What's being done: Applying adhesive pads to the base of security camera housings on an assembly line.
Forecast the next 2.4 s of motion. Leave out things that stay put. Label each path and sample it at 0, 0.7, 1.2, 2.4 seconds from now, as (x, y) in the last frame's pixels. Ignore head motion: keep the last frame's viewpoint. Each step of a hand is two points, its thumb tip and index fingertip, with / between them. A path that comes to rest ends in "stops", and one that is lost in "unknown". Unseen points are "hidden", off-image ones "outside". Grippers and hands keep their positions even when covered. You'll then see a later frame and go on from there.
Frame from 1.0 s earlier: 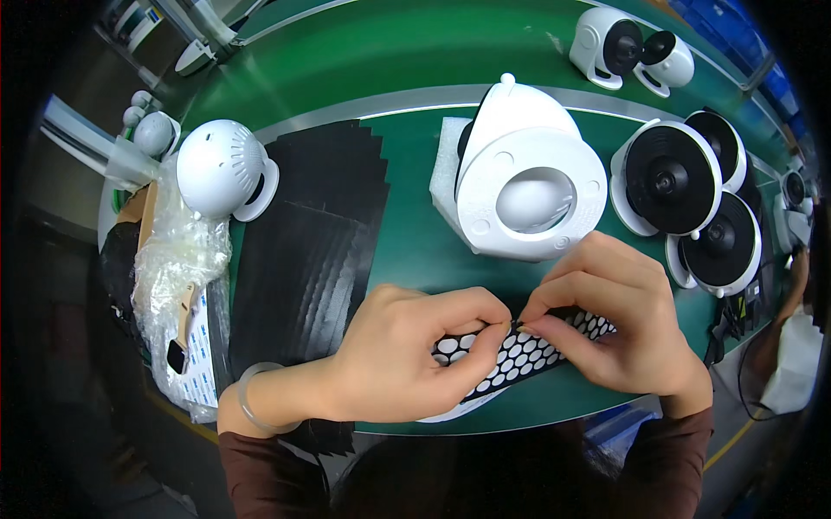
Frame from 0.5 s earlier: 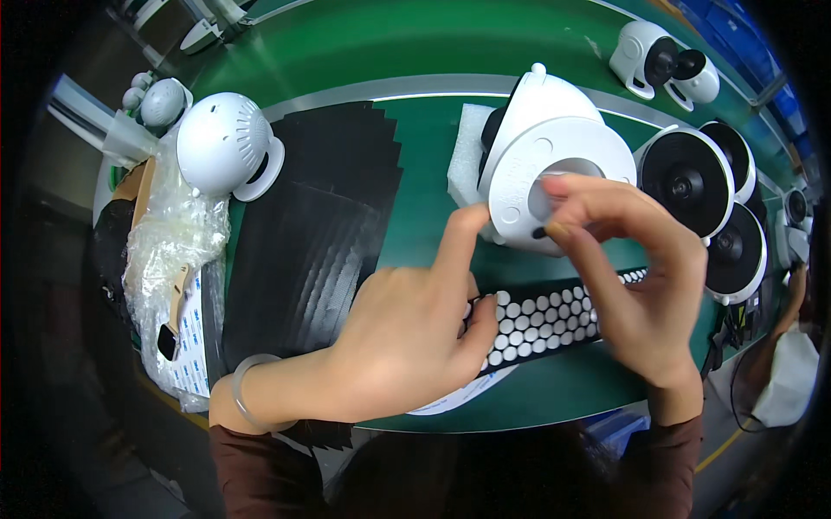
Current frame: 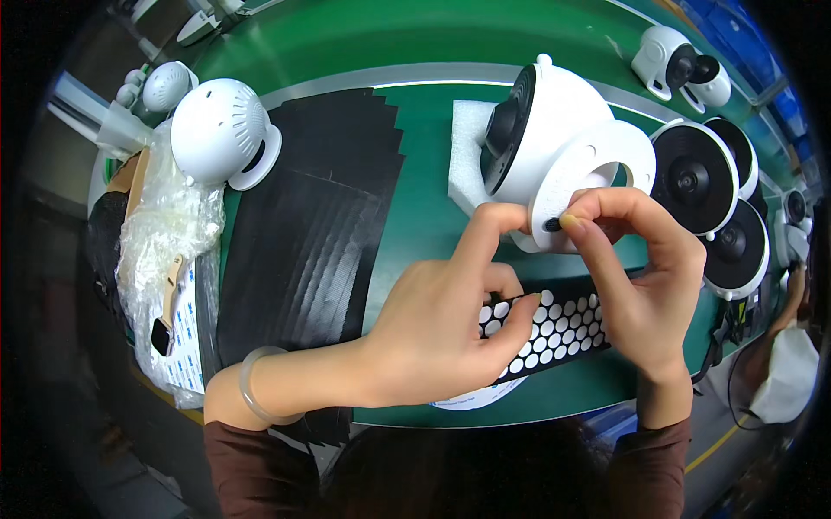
black adhesive pad strip with white circles: (548, 328) (546, 329) (519, 325) (525, 351)
left hand: (524, 309)/(519, 224) (523, 309)/(520, 223) (490, 317)/(499, 303) (509, 320)/(511, 319)
right hand: (577, 227)/(578, 214) (572, 230)/(573, 221) (598, 308)/(591, 276) (555, 327)/(570, 315)

